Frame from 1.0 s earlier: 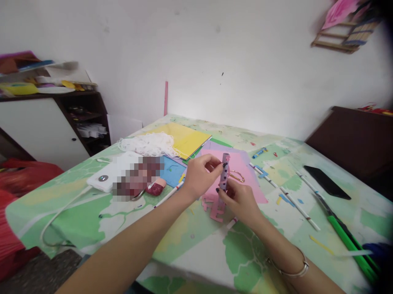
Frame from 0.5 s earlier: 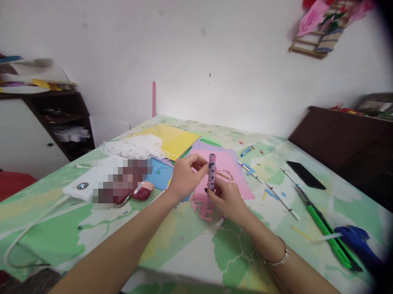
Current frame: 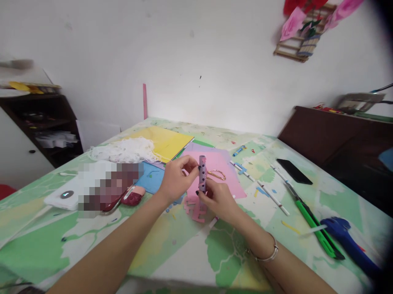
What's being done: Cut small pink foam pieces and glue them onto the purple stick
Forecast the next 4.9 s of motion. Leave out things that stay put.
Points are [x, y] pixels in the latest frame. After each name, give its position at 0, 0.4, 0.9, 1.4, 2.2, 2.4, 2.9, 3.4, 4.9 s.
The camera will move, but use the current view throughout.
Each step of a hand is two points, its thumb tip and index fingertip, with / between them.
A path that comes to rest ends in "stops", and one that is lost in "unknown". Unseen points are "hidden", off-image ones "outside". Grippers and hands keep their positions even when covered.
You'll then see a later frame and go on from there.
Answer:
purple stick with dark dots: [202, 176] [203, 175] [202, 176] [203, 176] [203, 176] [205, 175] [206, 174] [212, 171] [210, 172]
smartphone in dark red case: [113, 188] [113, 188] [113, 188] [113, 188] [116, 188] [116, 186] [118, 183] [119, 179] [121, 182]
left hand: [198, 168]/[197, 171] [199, 169]/[198, 169] [199, 168]/[199, 169] [200, 171]/[199, 170] [114, 206]/[101, 193] [121, 199]/[107, 193] unknown
right hand: [201, 192]/[203, 195] [199, 195]/[196, 194] [199, 197]/[197, 197] [199, 196]/[200, 198] [201, 193]/[198, 193] [202, 191]/[199, 191] [203, 188]/[202, 189] [205, 185]/[205, 185] [204, 186]/[203, 184]

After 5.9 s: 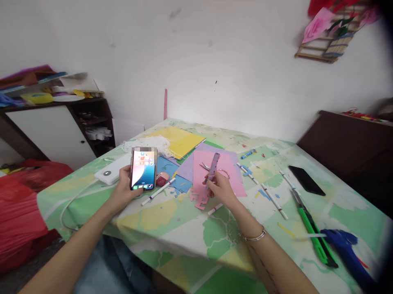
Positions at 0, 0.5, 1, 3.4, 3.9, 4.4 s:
purple stick with dark dots: [212, 170] [216, 167] [216, 166] [219, 169] [223, 166] [231, 162]
right hand: [207, 182]/[207, 180] [210, 179]/[211, 179] [210, 177]/[211, 178] [213, 178]/[215, 177] [215, 174]/[215, 175] [227, 172]/[229, 173]

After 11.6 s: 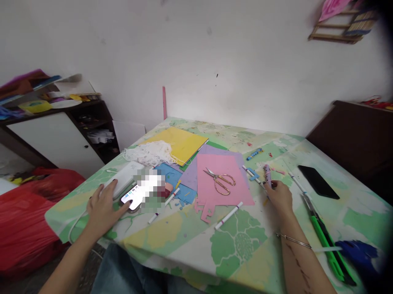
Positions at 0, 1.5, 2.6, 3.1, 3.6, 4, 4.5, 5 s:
smartphone in dark red case: [141, 192] [149, 186] [124, 171] stops
left hand: [127, 196]/[117, 181] [151, 194]/[146, 177] [130, 175]/[114, 167] [135, 177]/[130, 164] [144, 177]/[139, 164] [144, 176]/[139, 163] [133, 178]/[123, 165] [136, 176]/[130, 164]

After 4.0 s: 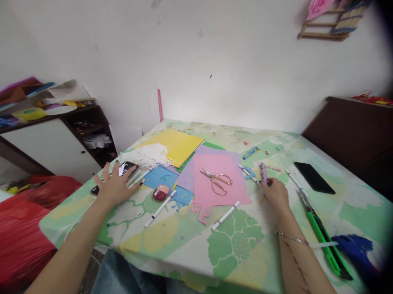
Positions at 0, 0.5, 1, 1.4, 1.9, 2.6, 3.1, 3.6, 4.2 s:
left hand: [140, 180]/[134, 167] [128, 182]/[119, 169] [131, 180]/[125, 168] [133, 174]/[121, 165] [132, 171]/[120, 161] [131, 175]/[121, 162] [132, 176]/[123, 168] [123, 183]/[115, 170] [111, 192]/[104, 179]

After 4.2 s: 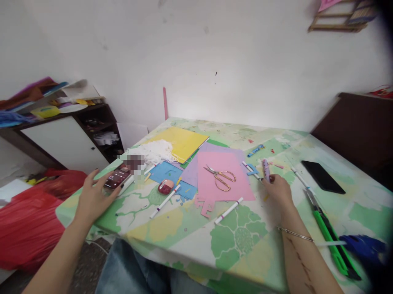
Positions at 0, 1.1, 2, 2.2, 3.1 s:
left hand: [119, 184]/[113, 172] [118, 184]/[117, 175] [119, 184]/[115, 173] [120, 183]/[114, 172] [214, 199]/[217, 197]

